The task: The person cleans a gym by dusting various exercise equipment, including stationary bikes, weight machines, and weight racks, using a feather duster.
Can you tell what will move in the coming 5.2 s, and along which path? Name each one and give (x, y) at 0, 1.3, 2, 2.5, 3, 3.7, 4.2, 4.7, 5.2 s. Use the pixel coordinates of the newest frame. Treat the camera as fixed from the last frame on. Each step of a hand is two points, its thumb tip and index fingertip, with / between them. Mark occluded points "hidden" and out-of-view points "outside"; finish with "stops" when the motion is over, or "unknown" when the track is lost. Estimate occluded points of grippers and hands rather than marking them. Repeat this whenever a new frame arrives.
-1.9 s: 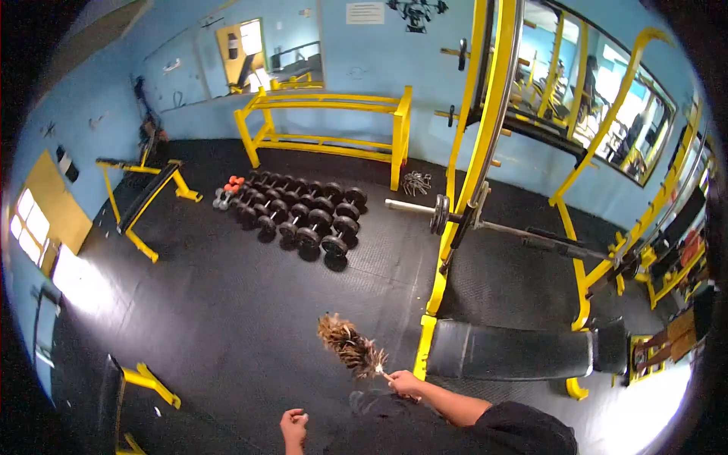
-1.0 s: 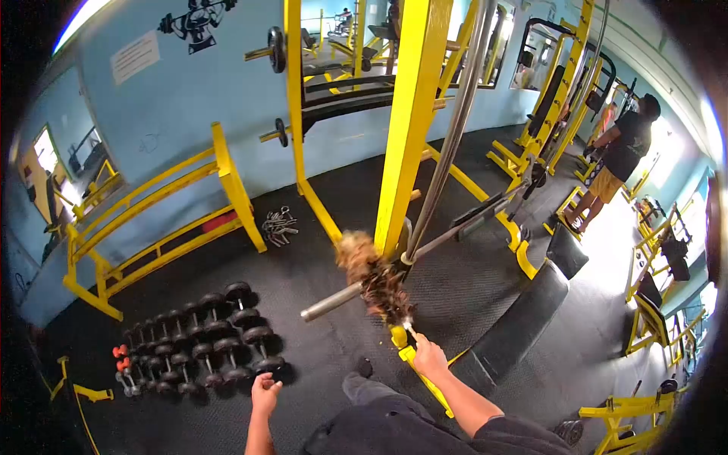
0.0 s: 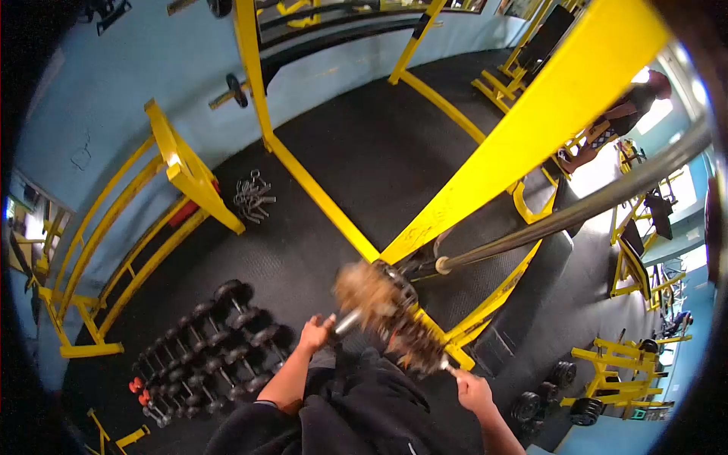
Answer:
brown feather duster: (398, 325) (429, 302) hidden hidden hidden hidden hidden hidden hidden
left hand: (332, 319)/(320, 317) (352, 304)/(346, 297) (442, 177)/(459, 116) unknown
right hand: (458, 380)/(455, 376) (480, 369)/(481, 355) (694, 227)/(703, 203) unknown

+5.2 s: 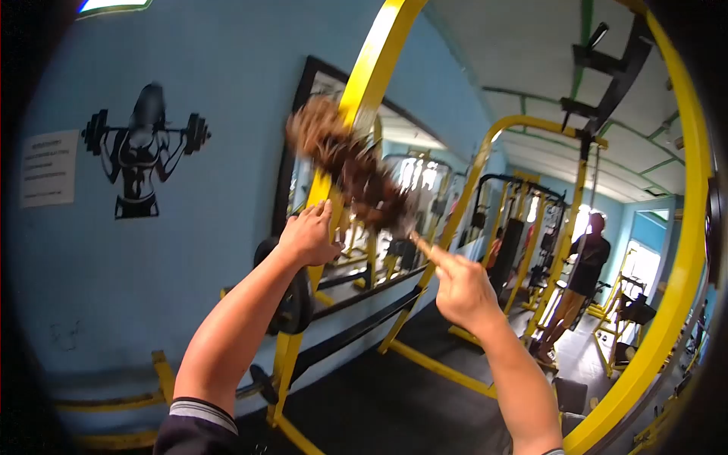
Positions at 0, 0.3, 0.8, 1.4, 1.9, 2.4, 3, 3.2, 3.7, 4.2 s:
brown feather duster: (364, 184) (333, 281) (302, 385) (279, 386) (258, 393) (259, 407) (294, 415) (295, 410) (282, 425) (304, 426)
left hand: (337, 252)/(325, 209) (292, 296)/(281, 256) (256, 358)/(239, 329) (272, 406)/(255, 389) (261, 425)/(245, 413) (260, 439)/(245, 430) (264, 447)/(255, 445) (265, 448)/(256, 445) (270, 443)/(260, 437) (274, 441)/(263, 431)
right hand: (443, 273)/(434, 254) (410, 355)/(405, 336) (353, 454)/(351, 442) (323, 432)/(320, 420) (299, 440)/(295, 428) (293, 446)/(289, 436) outside/(316, 452) (311, 450)/(312, 444) (284, 448)/(282, 448) (306, 449)/(306, 449)

